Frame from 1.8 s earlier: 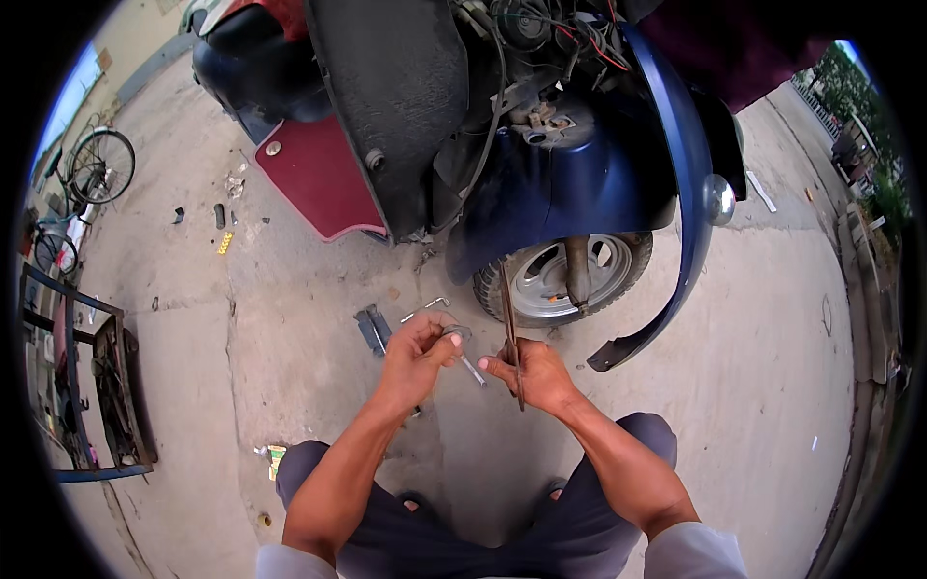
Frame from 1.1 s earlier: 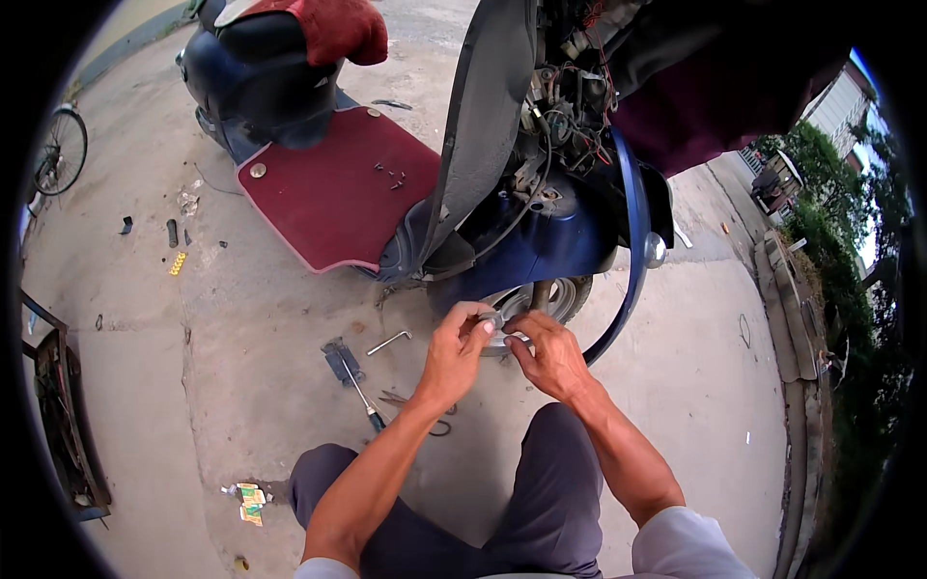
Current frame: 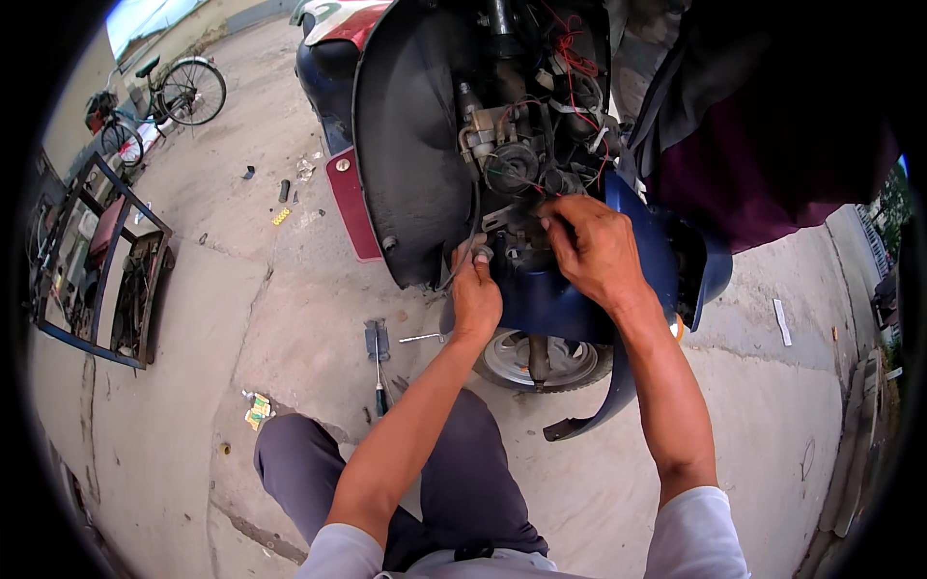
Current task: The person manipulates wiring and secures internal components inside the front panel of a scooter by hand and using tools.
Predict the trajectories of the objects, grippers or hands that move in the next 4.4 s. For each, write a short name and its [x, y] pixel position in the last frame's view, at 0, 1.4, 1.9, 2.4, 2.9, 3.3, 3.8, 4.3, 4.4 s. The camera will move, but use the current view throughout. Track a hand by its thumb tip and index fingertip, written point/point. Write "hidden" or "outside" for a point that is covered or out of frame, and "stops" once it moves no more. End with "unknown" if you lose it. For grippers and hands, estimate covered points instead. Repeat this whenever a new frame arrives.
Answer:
left hand: [479, 254]/[482, 242] [497, 251]/[498, 241] [496, 240]/[503, 238] [495, 237]/[494, 242] [500, 231]/[502, 233] [504, 226]/[508, 226] [514, 224]/[517, 221] stops
right hand: [554, 223]/[552, 212] [571, 238]/[571, 232] [570, 236]/[568, 227] [572, 232]/[571, 221] [575, 223]/[574, 213] [573, 221]/[573, 208] [591, 218]/[595, 205] stops

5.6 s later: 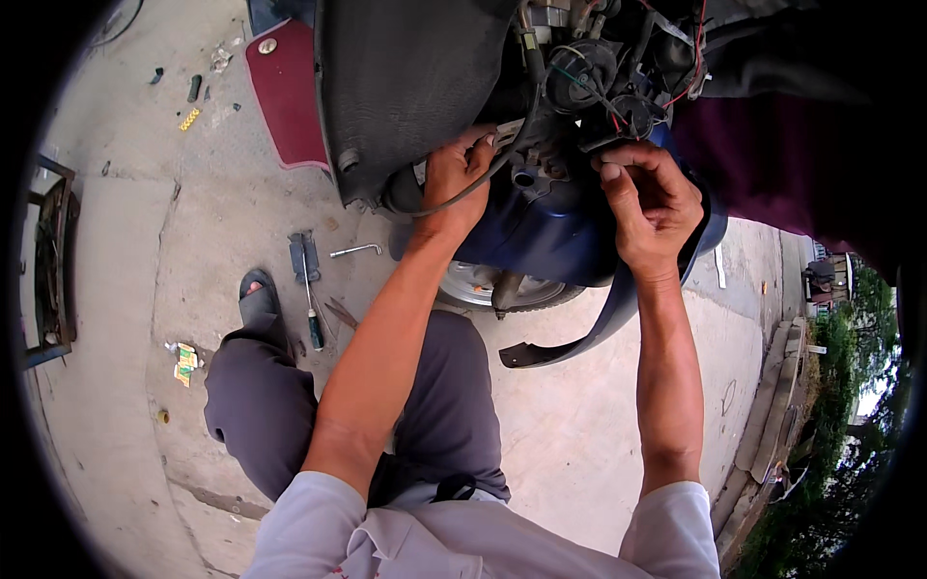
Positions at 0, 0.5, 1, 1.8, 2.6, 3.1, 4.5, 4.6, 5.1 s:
left hand: [496, 143]/[496, 137] [484, 140]/[477, 132] [478, 141]/[474, 134] [478, 142]/[475, 135] [475, 142]/[471, 131] [478, 143]/[475, 136] [467, 137]/[470, 135] [465, 142]/[470, 140] [483, 174]/[482, 164]
right hand: [607, 164]/[610, 157] [591, 168]/[593, 154] [592, 168]/[592, 160] [592, 172]/[595, 161] [590, 168]/[590, 160] [589, 169]/[593, 161] [601, 173]/[602, 165] [605, 178]/[607, 169] [634, 201]/[637, 197]

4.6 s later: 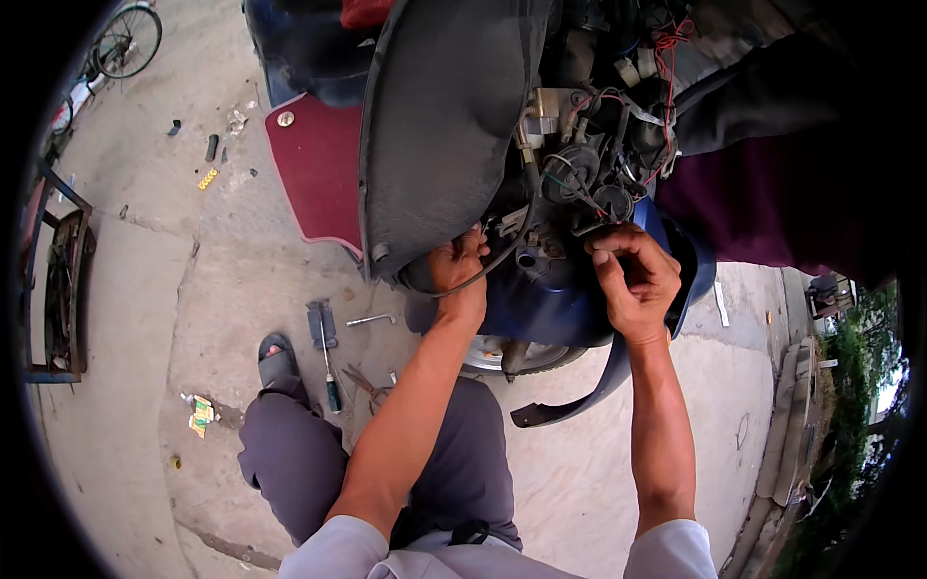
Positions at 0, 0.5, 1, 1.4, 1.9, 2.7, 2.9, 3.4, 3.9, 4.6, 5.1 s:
left hand: [474, 222]/[479, 220] [492, 250]/[491, 241] [505, 243]/[496, 232] [502, 221]/[496, 215] [482, 213]/[478, 209] [499, 215]/[500, 208] [501, 218]/[504, 213] [515, 228]/[520, 218] [501, 285]/[508, 258] [489, 276]/[501, 254] [490, 274]/[502, 251]
right hand: [600, 252]/[601, 244] [626, 269]/[629, 266] [628, 268]/[631, 264] [614, 256]/[616, 250] [592, 237]/[592, 228] [608, 236]/[609, 225] [618, 239]/[616, 227] [642, 238]/[638, 229] [597, 263]/[601, 256] [526, 321]/[534, 299] [532, 333]/[536, 315]

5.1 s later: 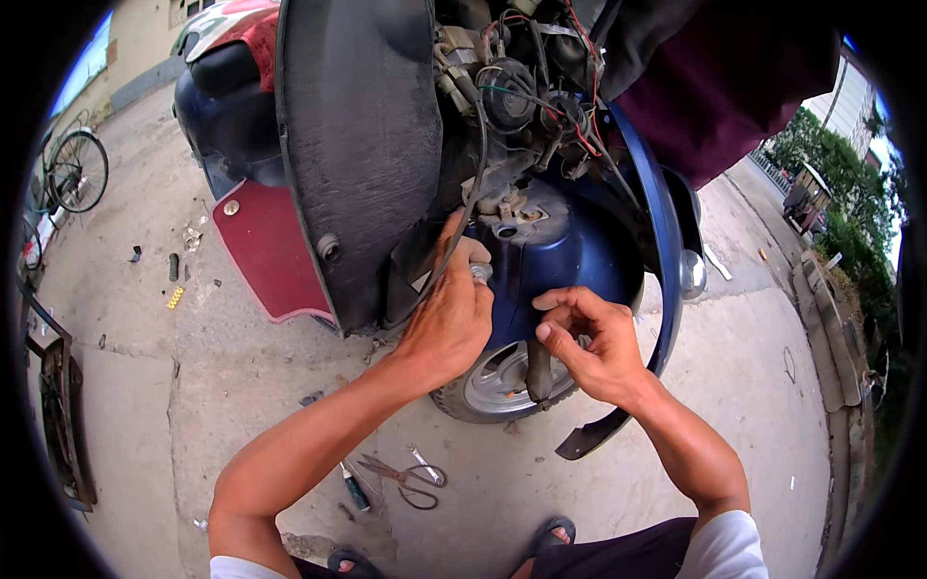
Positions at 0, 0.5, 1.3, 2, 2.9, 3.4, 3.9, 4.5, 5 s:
round metal washer fitting: [479, 271] [474, 400] [451, 412] [459, 407] [481, 283] [515, 259] [552, 317] [522, 368] [527, 370]
left hand: [473, 286]/[477, 255] [473, 408]/[477, 392] [451, 418]/[451, 412] [461, 415]/[462, 391] [483, 298]/[468, 278] [477, 280]/[470, 252] [461, 231]/[458, 234] [452, 228]/[459, 231] [451, 232]/[460, 238]
right hand: [544, 329]/[540, 308] [503, 408]/[501, 397] [470, 423]/[470, 427] [468, 454]/[473, 451] [512, 284]/[506, 260] [536, 272]/[537, 256] [569, 323]/[571, 309] [535, 378]/[540, 367] [537, 371]/[540, 361]

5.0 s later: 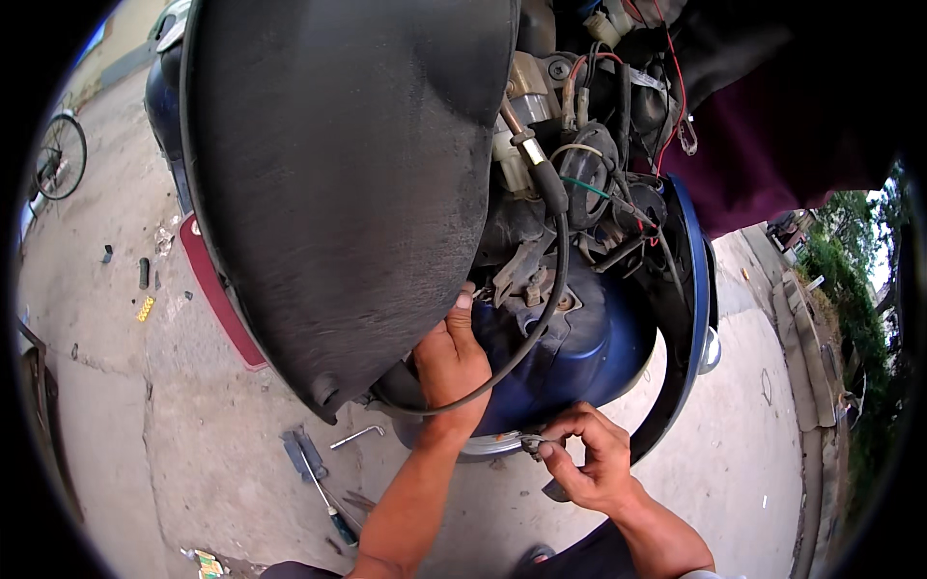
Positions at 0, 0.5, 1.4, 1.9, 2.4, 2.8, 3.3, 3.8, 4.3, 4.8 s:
round metal washer fitting: [535, 443] [528, 441] [529, 440] [531, 443] [549, 437] [556, 424] hidden hidden hidden [629, 449]
small shiny metal clip: [477, 294] [485, 298] [480, 293] [473, 289] [485, 317] [529, 393] [567, 417] [590, 420] [606, 419] [606, 438]
left hand: [458, 293]/[467, 295] [466, 293]/[474, 292] [460, 291]/[470, 281] [458, 292]/[460, 286] [468, 318]/[472, 312] [501, 386]/[512, 382] [546, 406]/[552, 402] [569, 420]/[572, 417] [582, 434]/[579, 419] [584, 437]/[586, 439]
right hand: [544, 444]/[548, 436] [538, 444]/[541, 437] [538, 448]/[547, 441] [543, 448]/[548, 438] [561, 441]/[563, 428] [571, 426]/[562, 403] [588, 425]/[571, 429] [590, 433]/[587, 430] [600, 431]/[599, 428] [605, 445]/[609, 440]

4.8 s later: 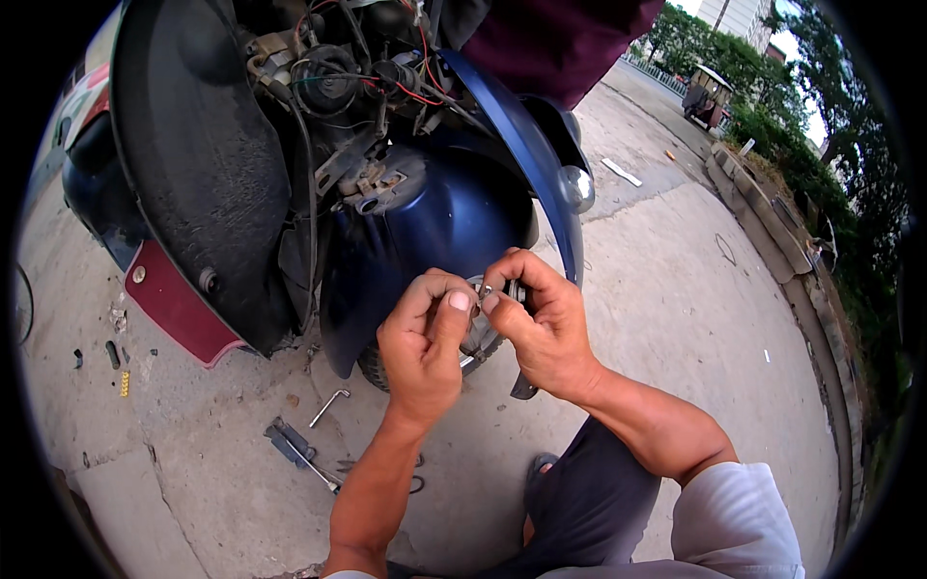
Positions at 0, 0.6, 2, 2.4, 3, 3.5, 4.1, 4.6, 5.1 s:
round metal washer fitting: [513, 294] [509, 288] [508, 324] [501, 329] [505, 328] [501, 327] [489, 320] [456, 283] [452, 281]
small shiny metal clip: [485, 291] [475, 284] [355, 209] [353, 213] [350, 213] [354, 211] hidden hidden hidden
left hand: [462, 296]/[468, 299] [464, 288]/[462, 284] [340, 212]/[345, 203] [335, 216]/[340, 203] [340, 226]/[341, 209] [350, 230]/[344, 208] [349, 235]/[334, 208] [422, 292]/[415, 269] [379, 252]/[350, 222]
right hand: [484, 296]/[488, 291] [487, 295]/[483, 292] [484, 344]/[482, 328] [475, 348]/[474, 334] [478, 348]/[477, 334] [473, 348]/[473, 332] [476, 337]/[468, 324] [456, 298]/[464, 277] [450, 297]/[460, 281]

